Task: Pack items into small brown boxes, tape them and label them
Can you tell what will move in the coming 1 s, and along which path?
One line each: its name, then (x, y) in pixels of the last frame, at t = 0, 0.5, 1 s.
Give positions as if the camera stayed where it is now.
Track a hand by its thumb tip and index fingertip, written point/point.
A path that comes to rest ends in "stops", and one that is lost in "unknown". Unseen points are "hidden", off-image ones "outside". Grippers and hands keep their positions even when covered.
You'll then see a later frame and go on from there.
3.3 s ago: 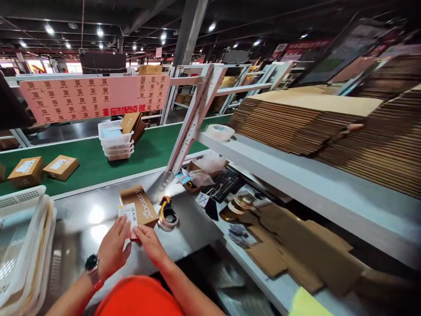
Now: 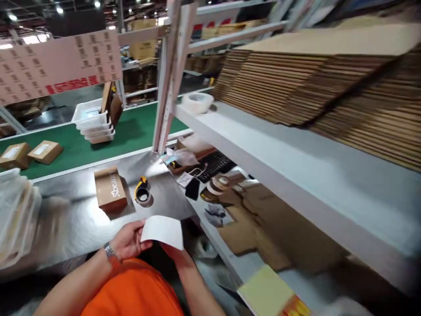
white shipping label: (162, 232) (114, 187) hidden
left hand: (146, 222)/(152, 223) (104, 219)/(110, 222) (86, 220)/(90, 222)
right hand: (157, 230)/(154, 227) (116, 193)/(121, 195) unknown

